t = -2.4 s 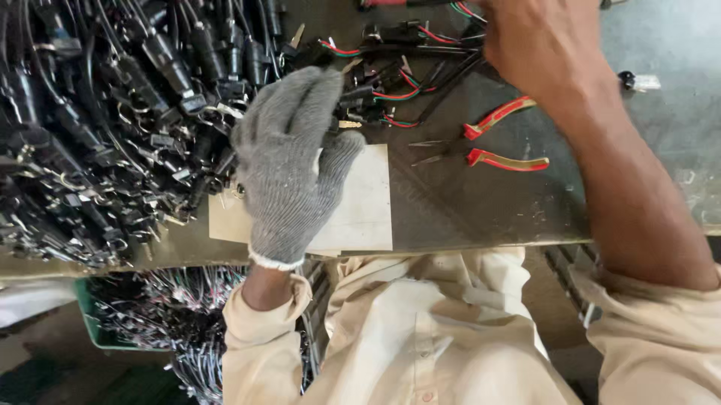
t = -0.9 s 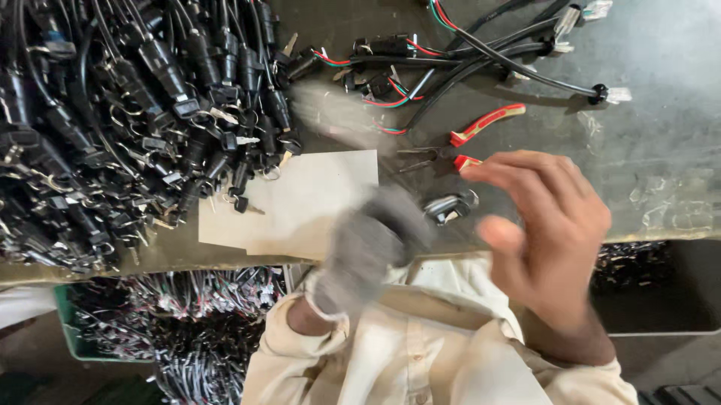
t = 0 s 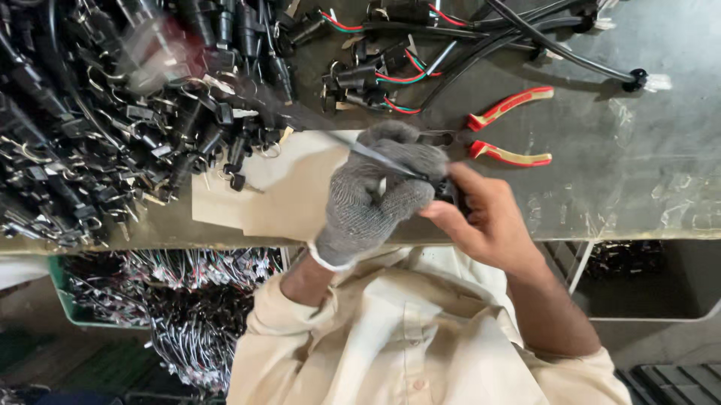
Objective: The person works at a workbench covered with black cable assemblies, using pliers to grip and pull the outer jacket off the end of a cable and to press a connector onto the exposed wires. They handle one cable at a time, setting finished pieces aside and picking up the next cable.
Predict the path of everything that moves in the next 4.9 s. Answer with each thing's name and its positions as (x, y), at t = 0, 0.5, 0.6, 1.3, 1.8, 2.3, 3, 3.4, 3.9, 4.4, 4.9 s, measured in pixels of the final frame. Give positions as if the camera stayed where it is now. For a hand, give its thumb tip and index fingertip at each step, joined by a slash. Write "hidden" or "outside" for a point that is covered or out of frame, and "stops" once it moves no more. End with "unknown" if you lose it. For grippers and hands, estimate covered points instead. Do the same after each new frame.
red and yellow pliers: (482, 137) (482, 137) (482, 137) (482, 137) (482, 137) (482, 137) (480, 143) (486, 185) (473, 190) (470, 205) (465, 205)
black key switch with cable: (355, 149) (334, 192) (338, 183) (343, 162) (325, 205) (325, 236) (434, 110) (520, 153) (510, 148) (503, 139) (512, 137)
left hand: (435, 188)/(432, 164) (441, 203)/(417, 158) (441, 203)/(423, 164) (435, 202)/(425, 170) (445, 235)/(463, 188) (437, 261)/(442, 240) (408, 182)/(412, 168) (439, 220)/(443, 165) (432, 239)/(426, 162) (424, 228)/(416, 171) (430, 237)/(421, 167)
right hand: (427, 204)/(423, 180) (451, 209)/(463, 176) (458, 195)/(468, 167) (441, 199)/(448, 169) (451, 225)/(424, 204) (429, 247)/(410, 243) (467, 172)/(502, 123) (472, 193)/(471, 164) (453, 201)/(464, 171) (452, 207)/(471, 180) (436, 201)/(461, 185)

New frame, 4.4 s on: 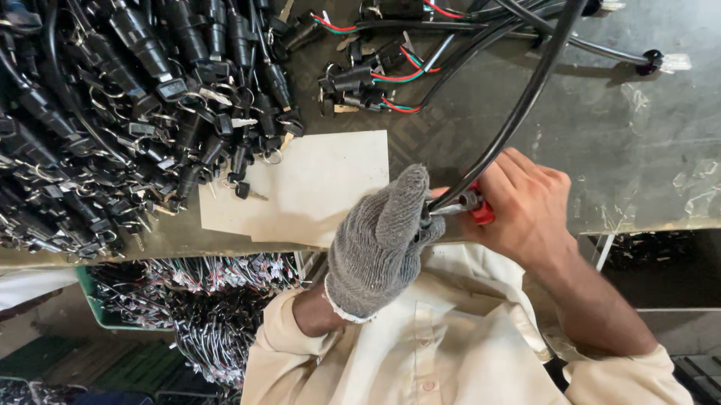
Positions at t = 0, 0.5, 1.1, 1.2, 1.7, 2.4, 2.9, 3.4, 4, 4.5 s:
red and yellow pliers: (477, 202) (470, 203) (456, 172) (469, 153) (492, 129) stops
black key switch with cable: (507, 133) (515, 131) (486, 116) (349, 104) hidden hidden hidden hidden hidden hidden
black key switch with cable: (552, 32) (552, 32) (552, 32) (552, 32) outside (476, 186) (431, 212) (528, 285) (439, 100) (365, 205)
left hand: (430, 228)/(416, 171) (435, 238)/(421, 167) (404, 188)/(390, 120) (342, 154)/(302, 83) (386, 136)/(349, 68) (464, 212)/(459, 173) (311, 207)/(352, 175) (523, 301)/(531, 294) (433, 183)/(441, 151) (437, 215)/(408, 161)
right hand: (459, 204)/(476, 176) (442, 199)/(467, 182) (431, 186)/(462, 150) (434, 178)/(472, 125) (540, 34)/(513, 27) (531, 155)/(491, 161) (423, 230)/(416, 198) (711, 333)/(631, 308) (569, 162)/(533, 60) (457, 193)/(449, 161)

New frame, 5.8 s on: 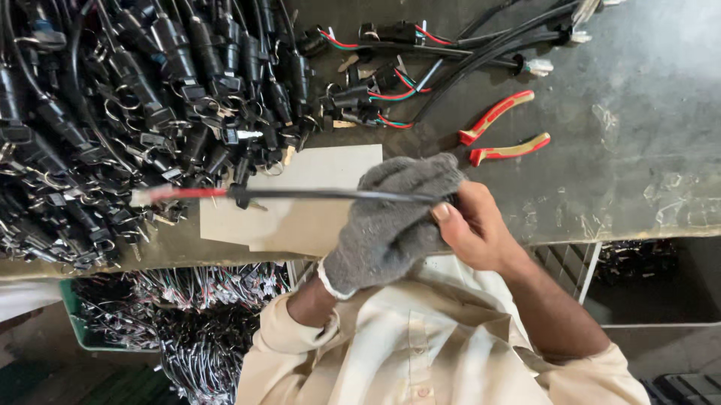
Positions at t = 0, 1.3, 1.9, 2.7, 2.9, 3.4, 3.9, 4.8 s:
red and yellow pliers: (478, 144) (560, 155) (468, 202) (467, 210) (466, 213) (472, 212) (461, 198) (486, 138)
black key switch with cable: (344, 195) (480, 122) (505, 163) (486, 137) (486, 137) (513, 158) (486, 130) hidden
black key switch with cable: (448, 79) (448, 79) (448, 79) (448, 79) (448, 79) (448, 79) (448, 79) (504, 144)
left hand: (439, 240)/(447, 191) (426, 221)/(439, 191) (437, 258)/(435, 182) (424, 217)/(420, 174) (422, 214)/(421, 175) (440, 259)/(449, 197) (425, 214)/(406, 155) (452, 219)/(454, 154)
right hand: (440, 211)/(423, 207) (535, 173)/(517, 142) (430, 197)/(460, 177) (456, 212)/(469, 196) (453, 222)/(466, 199) (425, 204)/(459, 190) (452, 199)/(465, 178) (524, 107)/(514, 99)

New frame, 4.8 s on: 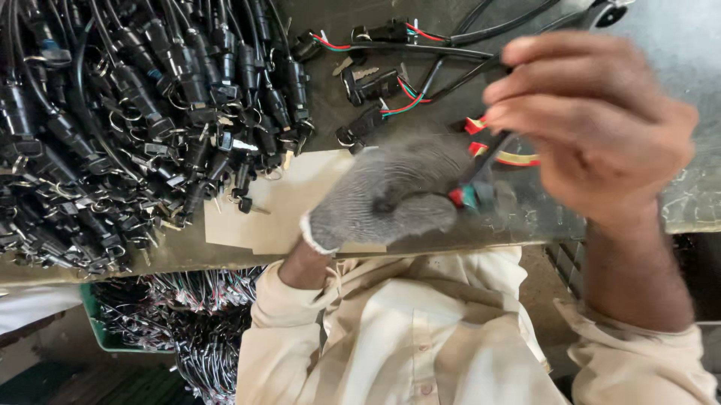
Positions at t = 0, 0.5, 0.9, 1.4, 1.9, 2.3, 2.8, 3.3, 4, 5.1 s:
black key switch with cable: (496, 144) (504, 110) (488, 123) (407, 225) (485, 290) (528, 270) (342, 158) (330, 191) (368, 129) (383, 155)
left hand: (446, 220)/(448, 154) (463, 214)/(458, 157) (462, 222)/(451, 162) (373, 222)/(386, 168) (494, 306)/(488, 244) (482, 276)/(487, 254) (420, 194)/(418, 174) (437, 219)/(422, 189) (428, 194)/(394, 146) (444, 243)/(448, 237)
right hand: (515, 106)/(503, 99) (529, 109)/(542, 75) (513, 146)/(540, 124) (421, 244)/(414, 217) (549, 317)/(507, 259) (681, 330)/(702, 321) (437, 212)/(434, 178) (446, 207)/(443, 173) (429, 203)/(431, 173) (446, 251)/(420, 214)

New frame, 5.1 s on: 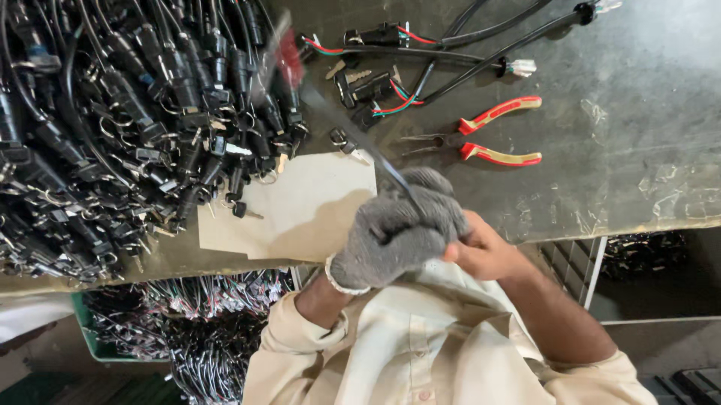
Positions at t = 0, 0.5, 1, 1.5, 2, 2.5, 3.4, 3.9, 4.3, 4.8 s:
red and yellow pliers: (474, 138) (469, 139) (459, 191) (456, 197) (457, 205) (461, 223) (468, 158) stops
black key switch with cable: (377, 158) (387, 113) (482, 162) (456, 134) (469, 129) (490, 189) hidden hidden hidden hidden
black key switch with cable: (462, 79) (462, 79) (462, 79) (462, 79) (462, 79) (462, 79) (450, 83) (512, 117) (470, 165) (457, 263)
black key switch with thin cable: (425, 78) (425, 78) (425, 78) (425, 78) (425, 78) (425, 78) (425, 78) (424, 65) (410, 75) (410, 75)
left hand: (440, 244)/(443, 238) (386, 186)/(399, 164) (410, 225)/(426, 180) (434, 237)/(415, 170) (408, 212)/(406, 173) (430, 257)/(432, 188) (223, 132)/(132, 95) (435, 142)/(409, 67) (467, 249)/(465, 229) (364, 217)/(414, 194)
right hand: (441, 252)/(416, 216) (445, 182)/(478, 126) (439, 205)/(457, 185) (445, 207)/(459, 182) (450, 212)/(464, 195) (411, 208)/(446, 198) (449, 116)/(450, 76) (539, 109)/(513, 100) (505, 156)/(472, 154) (434, 262)/(423, 248)

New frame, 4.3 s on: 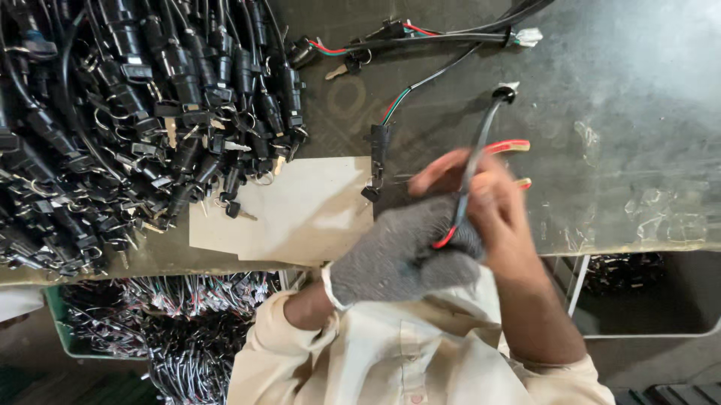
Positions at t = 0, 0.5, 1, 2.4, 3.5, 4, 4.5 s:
black key switch with cable: (467, 180) (454, 284) (468, 259) (327, 233) (335, 185) (346, 186) (331, 271)
left hand: (460, 261)/(458, 241) (363, 227)/(412, 207) (461, 295)/(473, 271) (424, 236)/(406, 219) (425, 215)/(394, 169) (434, 249)/(432, 224) (436, 286)/(442, 264)
right hand: (502, 174)/(469, 169) (429, 275)/(418, 260) (498, 262)/(509, 264) (432, 221)/(433, 192) (424, 224)/(425, 194) (441, 235)/(423, 236) (438, 278)/(403, 252)

